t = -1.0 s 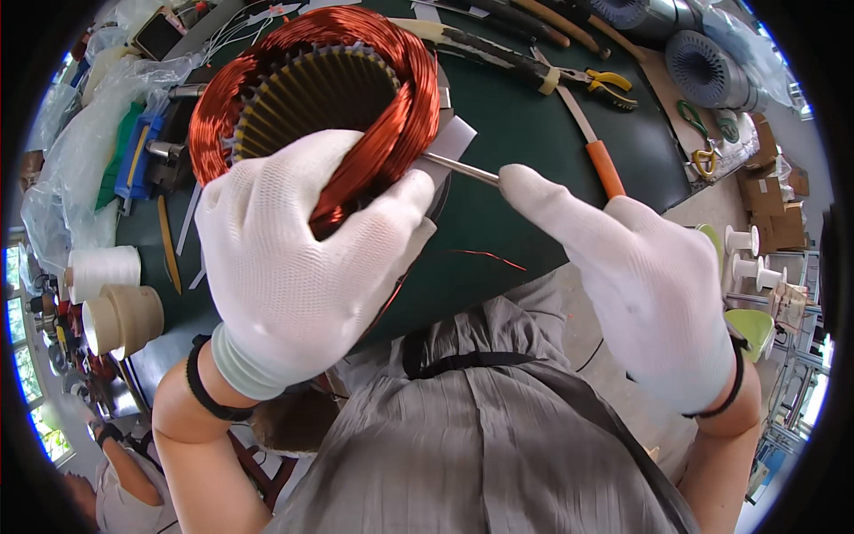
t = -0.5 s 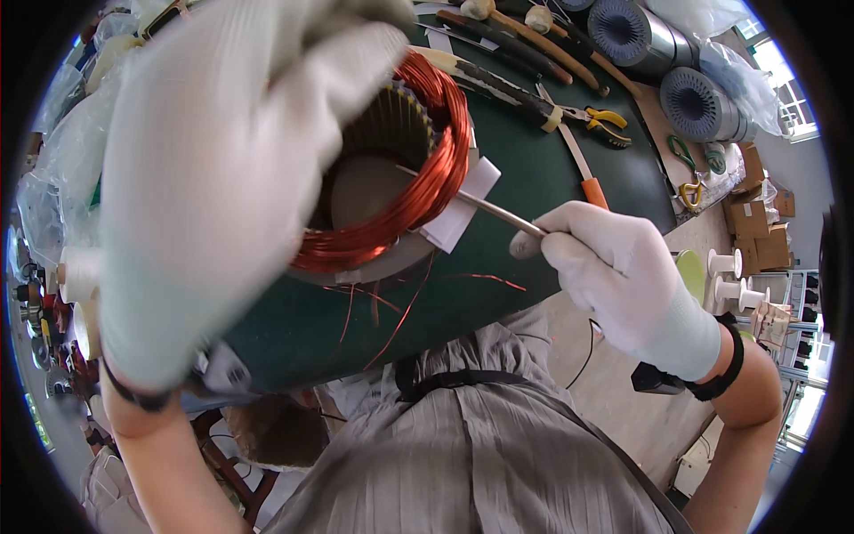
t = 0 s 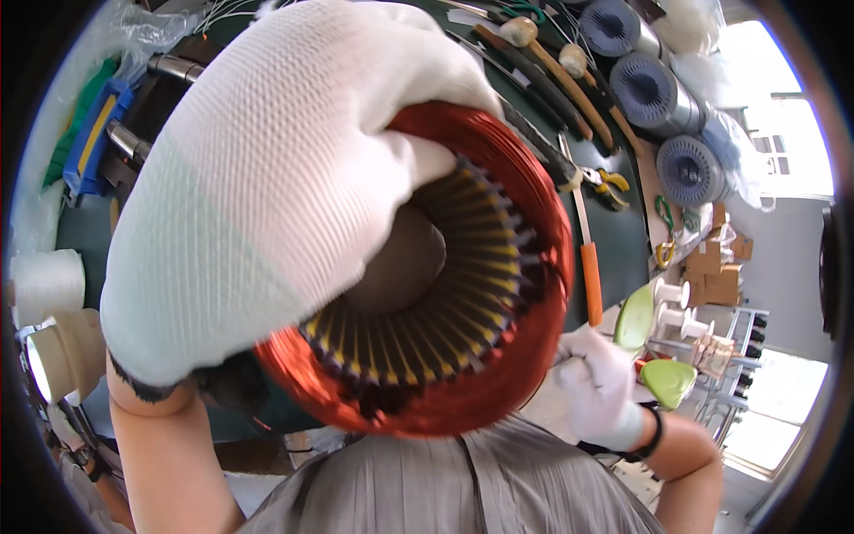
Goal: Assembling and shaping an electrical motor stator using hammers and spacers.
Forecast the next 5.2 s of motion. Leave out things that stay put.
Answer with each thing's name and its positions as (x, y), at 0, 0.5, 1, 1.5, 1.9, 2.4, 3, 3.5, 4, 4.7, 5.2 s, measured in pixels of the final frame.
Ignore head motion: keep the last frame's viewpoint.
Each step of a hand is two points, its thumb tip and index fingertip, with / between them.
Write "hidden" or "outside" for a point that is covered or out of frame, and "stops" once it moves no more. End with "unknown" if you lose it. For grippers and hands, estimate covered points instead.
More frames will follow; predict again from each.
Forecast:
motor stator with copper windings: (411, 274) (522, 281) (400, 275) (402, 250) (417, 235) (407, 239) (411, 273) (447, 273) (429, 245) (398, 218) (396, 215)
long metal rod tool: (549, 313) (537, 307) (599, 375) (553, 363) (542, 281) (530, 275) (607, 410) (596, 392) (570, 384) (554, 352) (571, 371)
folded white paper spacer: (549, 331) (549, 327) (431, 339) (466, 329) (550, 258) (529, 272) (545, 292) (435, 301) (464, 292) (479, 285) hidden
left hand: (414, 156)/(460, 117) (469, 357)/(535, 332) (342, 385)/(351, 386) (387, 366)/(435, 363) (470, 343)/(527, 325) (422, 98)/(462, 61) (505, 328)/(516, 336) (434, 332)/(437, 234) (421, 303)/(410, 280) (411, 300)/(397, 270) (418, 285)/(429, 259)
right hand: (551, 344)/(536, 342) (546, 323)/(531, 315) (606, 394)/(595, 367) (597, 404)/(561, 372) (575, 328)/(553, 273) (544, 315)/(533, 278) (611, 417)/(571, 412) (664, 395)/(575, 421) (635, 413)/(535, 413) (618, 359)/(588, 372) (621, 399)/(585, 411)

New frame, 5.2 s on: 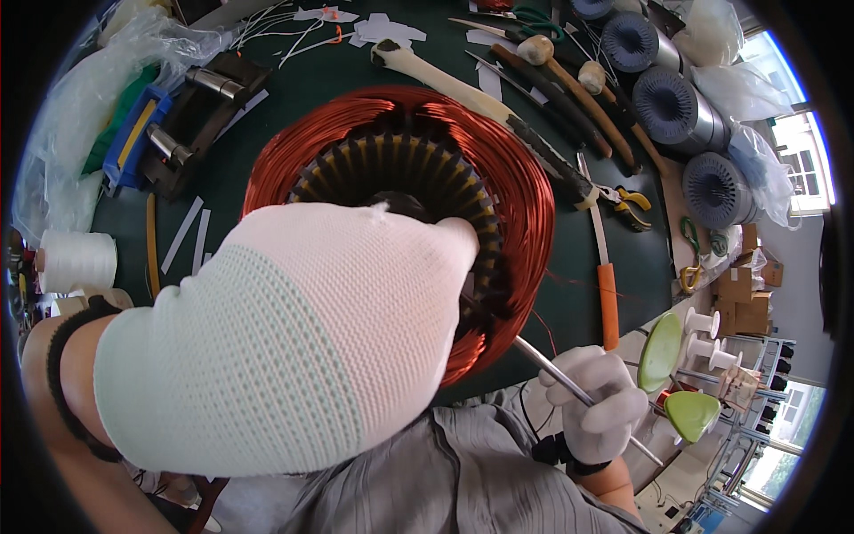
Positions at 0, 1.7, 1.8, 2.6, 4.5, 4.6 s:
motor stator with copper windings: (398, 220) (434, 266) (430, 270) (385, 218) (410, 279) (410, 279)
long metal rod tool: (567, 383) (582, 439) (580, 439) (600, 359) (683, 332) (694, 332)
folded white paper spacer: hidden (415, 240) (409, 234) (455, 246) (469, 174) (469, 172)
left hand: (414, 284)/(426, 261) (355, 235)/(383, 231) (358, 231)/(383, 230) (393, 250)/(399, 229) (359, 205)/(378, 192) (347, 204)/(364, 198)
right hand: (616, 415)/(580, 426) (655, 480)/(600, 471) (643, 486)/(589, 473) (653, 385)/(629, 408) (733, 356)/(710, 364) (739, 367)/(715, 368)

